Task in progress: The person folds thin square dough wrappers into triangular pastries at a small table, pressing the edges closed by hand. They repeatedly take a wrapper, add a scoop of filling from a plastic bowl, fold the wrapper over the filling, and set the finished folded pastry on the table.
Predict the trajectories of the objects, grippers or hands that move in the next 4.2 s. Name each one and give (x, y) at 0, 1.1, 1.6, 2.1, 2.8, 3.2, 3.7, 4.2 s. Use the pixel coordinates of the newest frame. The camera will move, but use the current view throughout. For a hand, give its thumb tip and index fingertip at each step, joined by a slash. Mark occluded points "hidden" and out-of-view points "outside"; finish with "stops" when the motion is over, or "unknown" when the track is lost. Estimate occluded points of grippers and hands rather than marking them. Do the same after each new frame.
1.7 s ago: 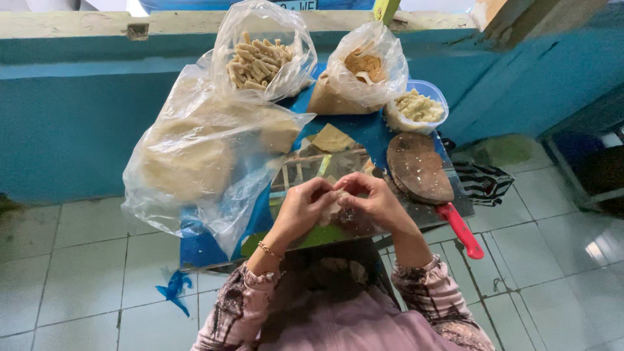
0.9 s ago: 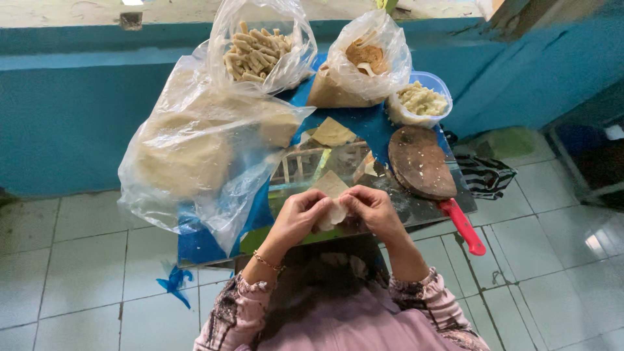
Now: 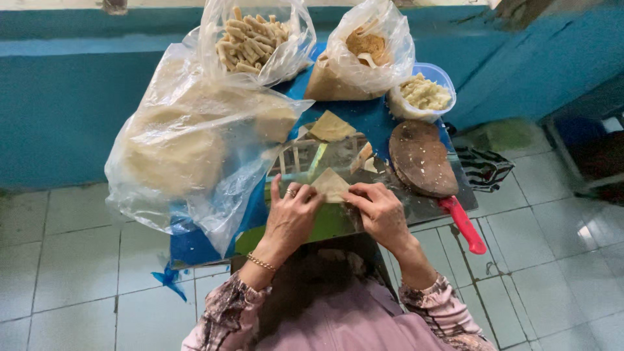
left hand: (313, 206)/(321, 200) (319, 198)/(318, 197) (316, 199)/(320, 190) (317, 202)/(319, 197) (314, 198)/(318, 193) (320, 198)/(319, 196) (319, 194)/(321, 190) (326, 202)/(321, 201)
right hand: (358, 205)/(345, 195) (424, 107)/(426, 100) (428, 106)/(424, 101) (351, 184)/(329, 170) (351, 171)/(334, 156) (365, 155)/(351, 146) (374, 65)/(375, 62) (366, 39)/(369, 43)

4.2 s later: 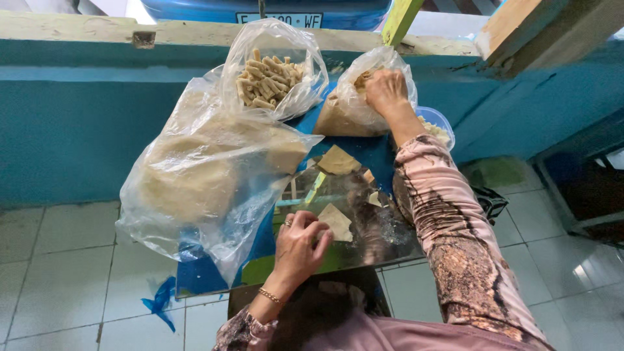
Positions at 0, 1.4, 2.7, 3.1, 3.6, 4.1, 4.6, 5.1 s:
small white scoop: hidden (344, 218) (358, 230) (342, 233) (371, 189) (375, 96) stops
left hand: (330, 233)/(325, 232) (321, 237)/(328, 225) (326, 241)/(319, 227) (328, 232)/(323, 231) (319, 228)/(319, 218) (313, 231)/(311, 222) (319, 231)/(313, 229) (322, 239)/(323, 235)
right hand: (370, 82)/(373, 85) (359, 213)/(360, 212) (374, 243)/(373, 236) (354, 243)/(353, 238) (390, 194)/(383, 193) (392, 97)/(397, 75) (341, 228)/(346, 223) (337, 243)/(333, 229)

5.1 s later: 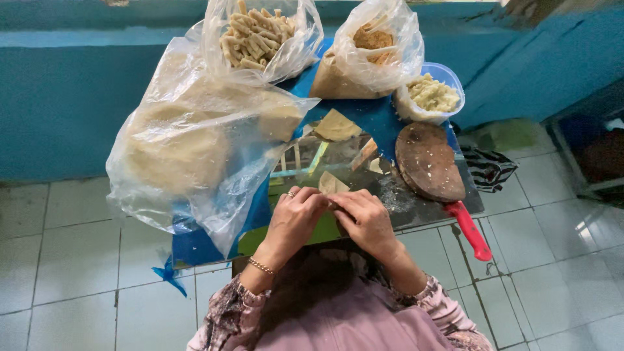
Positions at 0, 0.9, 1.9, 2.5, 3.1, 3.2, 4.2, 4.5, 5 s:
right hand: (337, 212)/(332, 198) (338, 215)/(333, 206) (344, 212)/(337, 206) (343, 194)/(347, 188) (334, 202)/(338, 198) (334, 201)/(340, 197) (335, 208)/(337, 203) (333, 201)/(336, 196) (338, 197)/(338, 194)

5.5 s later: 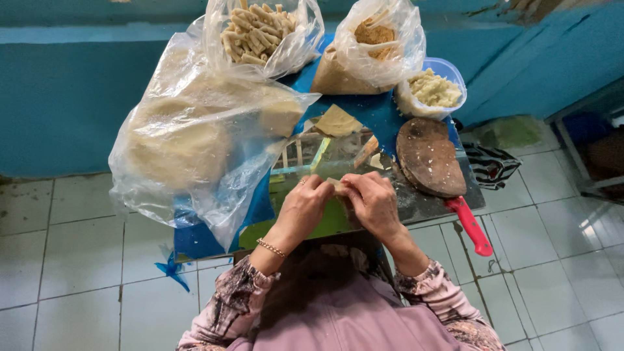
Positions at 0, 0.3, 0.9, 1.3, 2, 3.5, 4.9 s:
thin pale dough wrapper: (334, 185) (335, 186) (332, 187) (336, 186) (329, 168) hidden hidden
thin pale dough wrapper: hidden hidden hidden hidden hidden (341, 106) (335, 186)
small dough wrapper scrap: (375, 161) (375, 161) (375, 161) (375, 161) (375, 161) (375, 161) (357, 183)
left hand: (327, 195)/(328, 194) (329, 194)/(327, 194) (330, 195)/(328, 188) (329, 188)/(329, 186) (303, 174)/(306, 158) (323, 149)/(331, 131) (316, 183)/(312, 180)
right hand: (345, 193)/(346, 185) (346, 197)/(348, 187) (341, 189)/(340, 185) (342, 192)/(341, 183) (330, 187)/(331, 168) (348, 85)/(346, 87) (354, 180)/(360, 177)

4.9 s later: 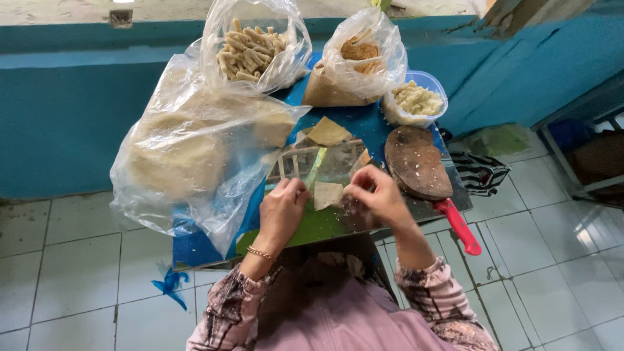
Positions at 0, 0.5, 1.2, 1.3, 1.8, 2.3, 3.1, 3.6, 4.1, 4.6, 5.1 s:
thin pale dough wrapper: (328, 195) (328, 195) (328, 194) (328, 195) (325, 196) (318, 195) (329, 195) (330, 210) (336, 219) (329, 214) (328, 197)
small dough wrapper scrap: (349, 190) (334, 208) (332, 206) (332, 206) (330, 208) hidden hidden hidden hidden hidden (325, 206)
left hand: (310, 192)/(306, 189) (332, 211)/(330, 206) (324, 204)/(324, 199) (319, 203)/(320, 198) (309, 206)/(313, 199) (303, 207)/(310, 199) (313, 212)/(309, 206) (319, 210)/(321, 196) (321, 219)/(329, 214) (322, 212)/(321, 211) (307, 202)/(304, 199)
right hand: (346, 188)/(352, 184) (343, 210)/(344, 205) (340, 200)/(340, 193) (341, 198)/(340, 191) (337, 206)/(334, 196) (327, 197)/(329, 193) (343, 201)/(344, 191) (348, 196)/(345, 195) (355, 204)/(348, 206) (348, 204)/(345, 206) (342, 195)/(346, 192)

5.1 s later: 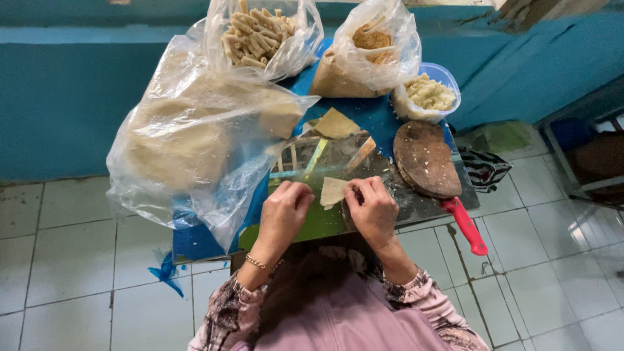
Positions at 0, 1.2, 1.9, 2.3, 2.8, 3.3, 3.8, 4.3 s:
thin pale dough wrapper: (332, 191) (359, 240) (351, 234) (336, 232) (344, 235) (338, 221) (323, 189) (329, 185)
left hand: (311, 195)/(308, 193) (337, 242)/(348, 231) (329, 246)/(335, 233) (322, 233)/(329, 231) (325, 231)/(334, 228) (322, 225)/(330, 220) (308, 201)/(308, 194) (319, 203)/(320, 197)
right hand: (347, 189)/(351, 186) (380, 218)/(373, 221) (359, 236)/(358, 233) (341, 260)/(337, 240) (347, 218)/(342, 211) (345, 210)/(341, 202) (319, 172)/(321, 160) (429, 114)/(441, 99)

